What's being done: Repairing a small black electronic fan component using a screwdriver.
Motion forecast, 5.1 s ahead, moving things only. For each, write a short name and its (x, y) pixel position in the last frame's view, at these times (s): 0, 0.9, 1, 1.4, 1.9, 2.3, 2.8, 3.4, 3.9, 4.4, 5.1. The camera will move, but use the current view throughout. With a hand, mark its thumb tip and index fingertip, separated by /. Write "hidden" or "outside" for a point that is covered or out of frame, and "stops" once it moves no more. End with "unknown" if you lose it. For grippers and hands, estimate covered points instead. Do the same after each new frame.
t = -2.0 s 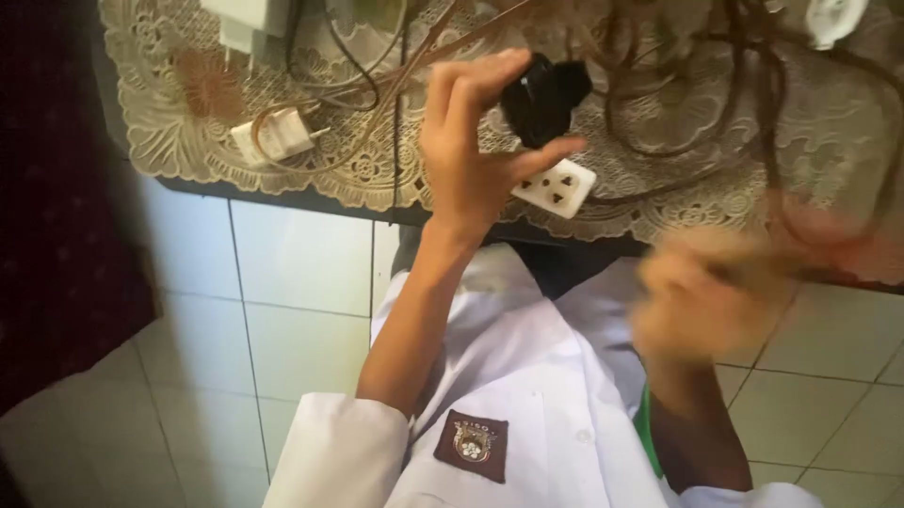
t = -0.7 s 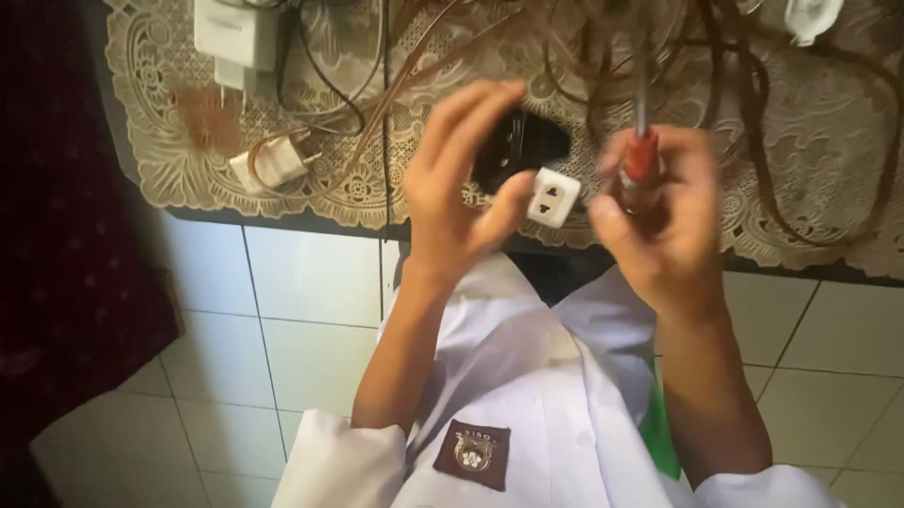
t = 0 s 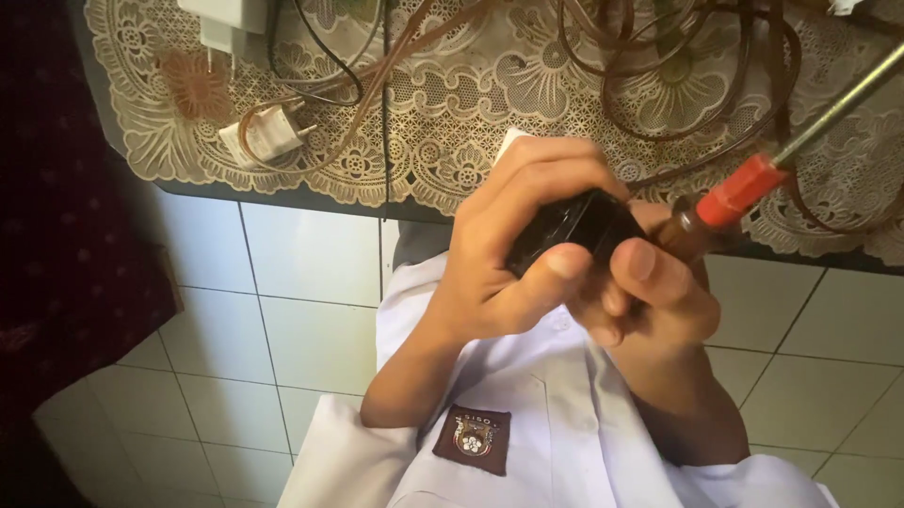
black plastic fan component: (576, 234) (574, 241) (566, 232) (562, 56) (585, 72) (577, 104) (581, 111) (584, 117) (616, 124) (581, 45) (550, 37)
screwdriver with red and brown handle: (743, 189) (722, 231) (708, 221) outside (710, 1) (653, 72) (713, 198) (729, 211) (688, 225) (636, 188) (850, 81)
left hand: (586, 257)/(594, 189) (589, 255)/(596, 211) (576, 235)/(590, 201) (583, 79)/outside (521, 85)/(512, 57) (612, 138)/(608, 69) (609, 138)/(609, 75) (608, 140)/(614, 76) (649, 140)/(651, 82) (579, 64)/outside (574, 77)/(504, 6)
right hand: (641, 246)/(628, 301) (630, 266)/(621, 305) (620, 249)/(614, 288) (595, 35)/(594, 55) (641, 71)/(649, 67) (647, 141)/(669, 74) (738, 245)/(751, 173) (770, 267)/(768, 200) (723, 276)/(713, 220) (601, 227)/(672, 186) (673, 161)/(722, 121)

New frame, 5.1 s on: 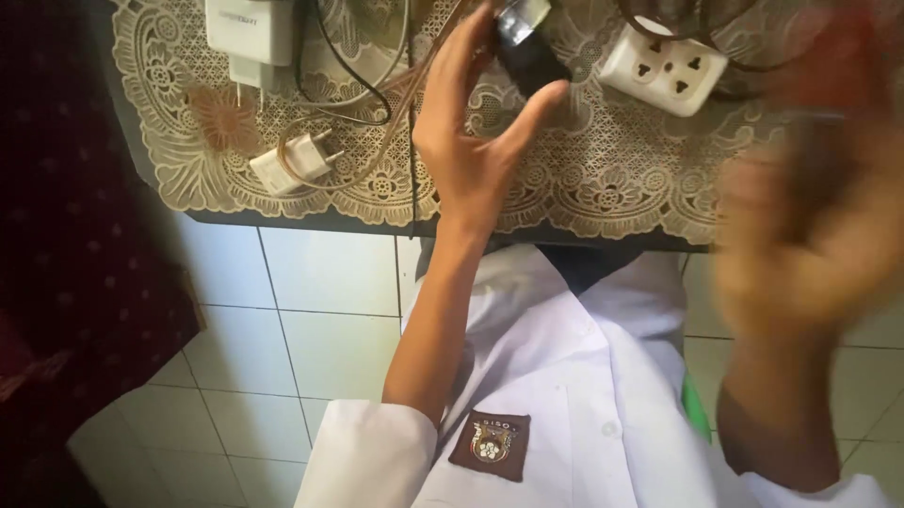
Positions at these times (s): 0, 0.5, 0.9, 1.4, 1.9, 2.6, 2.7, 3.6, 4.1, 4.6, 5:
black plastic fan component: (530, 45) (609, 37) (645, 93) (632, 143) (578, 199) (572, 201) (577, 203) (588, 194) (582, 191) (514, 150) (485, 144)
screwdriver with red and brown handle: (836, 71) (718, 62) (773, 34) (760, 96) (754, 150) (769, 120) (777, 116) (780, 114) (732, 117) (631, 247) (631, 241)
left hand: (557, 82)/(480, 18) (616, 77)/outside (616, 135)/(624, 89) (613, 204)/(583, 128) (608, 256)/(595, 146) (588, 254)/(591, 164) (578, 247)/(589, 153) (584, 248)/(605, 175) (569, 235)/(586, 175) (464, 167)/(501, 117) (420, 164)/(472, 102)
right hand: (662, 161)/(708, 118) (722, 163)/(750, 125) (726, 123)/(727, 109) (642, 180)/(695, 162) (618, 239)/(680, 223) (611, 233)/(673, 211) (613, 232)/(678, 205) (616, 231)/(682, 211) (607, 214)/(668, 201) (639, 275)/(656, 229) (650, 280)/(680, 242)

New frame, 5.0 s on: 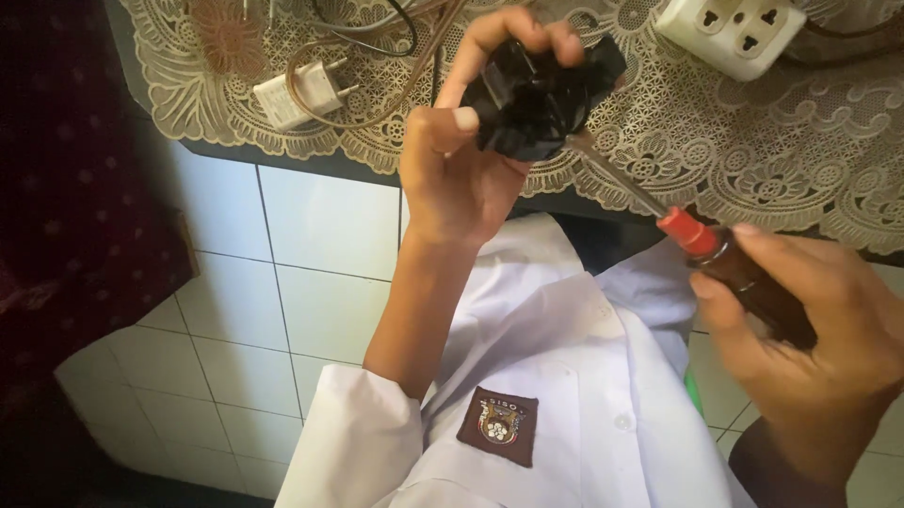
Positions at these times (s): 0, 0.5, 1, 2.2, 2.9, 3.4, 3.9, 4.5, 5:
black plastic fan component: (540, 99) (512, 65) (517, 69) (515, 142) (535, 113) (546, 92) (535, 73) (549, 82) (576, 137)
screwdriver with red and brown handle: (686, 230) (641, 220) (639, 210) (629, 272) (620, 239) (617, 224) (644, 199) (636, 190) (681, 247)
left hand: (460, 117)/(529, 44) (420, 43)/(508, 33) (421, 47)/(516, 59) (475, 115)/(512, 85) (527, 92)/(523, 78) (540, 78)/(532, 57) (567, 113)/(503, 4) (561, 146)/(542, 24) (581, 171)/(596, 94)
right hand: (700, 276)/(748, 237) (652, 268)/(693, 229) (643, 262)/(687, 209) (648, 317)/(657, 252) (626, 287)/(633, 220) (615, 271)/(639, 204) (653, 250)/(668, 177) (643, 243)/(657, 168) (687, 288)/(705, 225)

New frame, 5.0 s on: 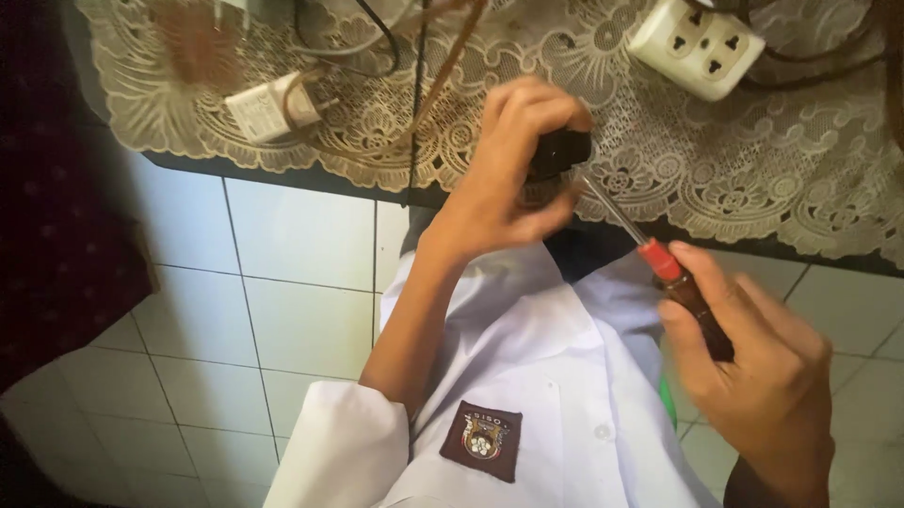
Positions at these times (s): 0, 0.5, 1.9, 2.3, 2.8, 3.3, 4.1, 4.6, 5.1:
black plastic fan component: (558, 152) (567, 163) (556, 158) (551, 124) (602, 165) (622, 188) (615, 181) (631, 196) (589, 194)
screwdriver with red and brown handle: (660, 260) (661, 254) (695, 207) (620, 140) (666, 119) (683, 99) (677, 106) (691, 142) (693, 163)
left hand: (562, 184)/(579, 113) (579, 180)/(592, 124) (587, 179)/(583, 130) (580, 159)/(550, 64) (617, 190)/(624, 118) (645, 211)/(642, 129) (639, 216)/(646, 122) (637, 227)/(649, 139) (578, 212)/(600, 143)
right hand: (666, 299)/(682, 238) (670, 302)/(686, 232) (740, 245)/(709, 203) (620, 178)/(642, 119) (661, 75)/(701, 111) (704, 57)/(712, 100) (698, 63)/(710, 106) (692, 108)/(730, 136) (660, 188)/(695, 185)

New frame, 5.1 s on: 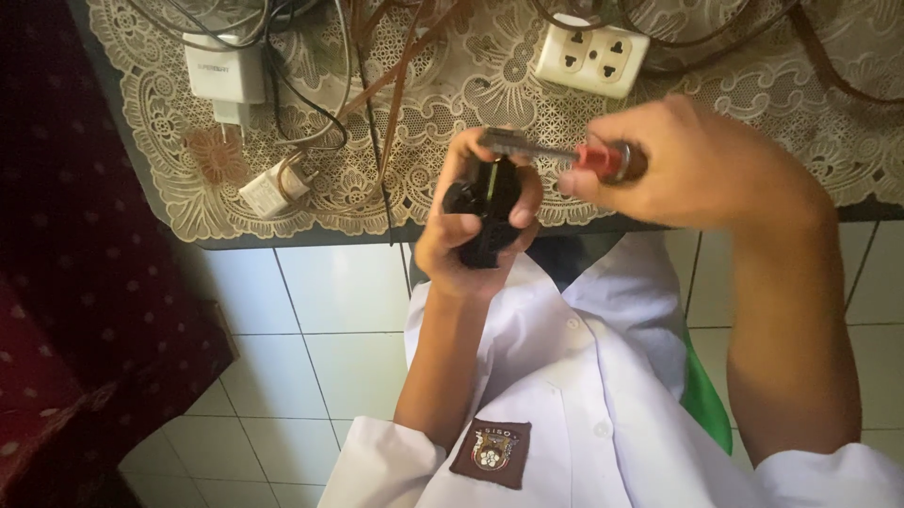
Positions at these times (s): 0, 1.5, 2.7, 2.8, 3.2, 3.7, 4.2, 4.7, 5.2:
black plastic fan component: (484, 206) (469, 207) (504, 204) (509, 199) (508, 198) (491, 207) (488, 218) (488, 215) (467, 96)
screwdriver with red and brown handle: (597, 158) (586, 266) (533, 92) (535, 87) (564, 94) (626, 273) (590, 265) (589, 258) (692, 154)
left hand: (471, 223)/(489, 163) (418, 198)/(474, 165) (471, 163)/(516, 143) (483, 160)/(519, 136) (476, 164)/(498, 96) (457, 189)/(500, 152) (491, 229)/(497, 175) (487, 227)/(488, 172) (486, 129)/(457, 62)
right hand: (573, 186)/(611, 175) (617, 301)/(600, 239) (521, 152)/(545, 125) (522, 139)/(547, 124) (533, 141)/(550, 114) (650, 310)/(651, 251) (619, 294)/(620, 248) (632, 290)/(629, 240) (684, 184)/(709, 154)

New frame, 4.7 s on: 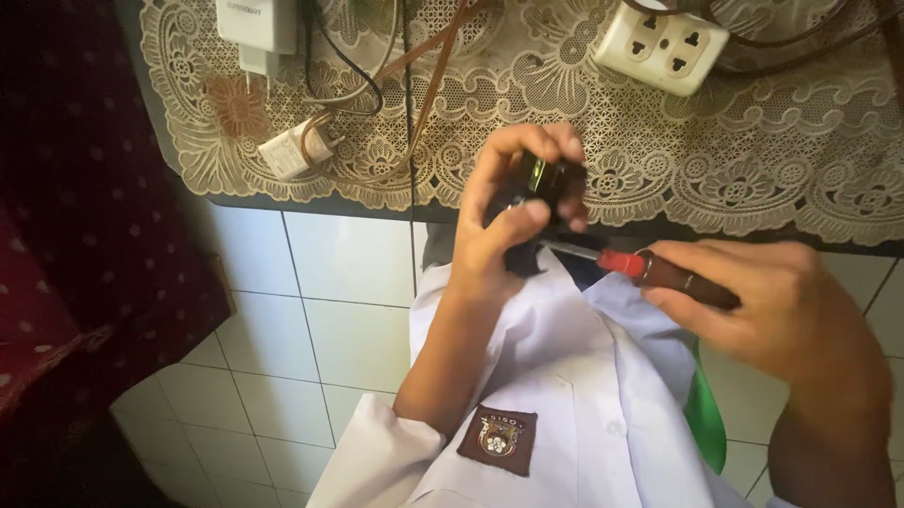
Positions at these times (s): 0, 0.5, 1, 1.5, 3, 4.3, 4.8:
black plastic fan component: (534, 205) (522, 73) (522, 106) (479, 72) (479, 72) (704, 31) (788, 18)
screwdriver with red and brown handle: (621, 262) (739, 168) outside (619, 132) (553, 248) hidden (649, 135)
large white USB charger: (256, 24) (256, 24) (256, 24) (256, 24) (398, 207) (496, 80) (554, 63)
left hand: (534, 218)/(541, 158) (536, 111)/(523, 33) (530, 161)/(527, 113) (402, 174)/(366, 149) (396, 242)/(364, 168) (523, 131)/(471, 31) (581, 106)/(551, 9)
right hand: (662, 301)/(668, 250) (727, 198)/(759, 171) (874, 120)/outside (603, 181)/(646, 136) (573, 292)/(568, 229) (750, 61)/(698, 20) (806, 46)/(763, 7)

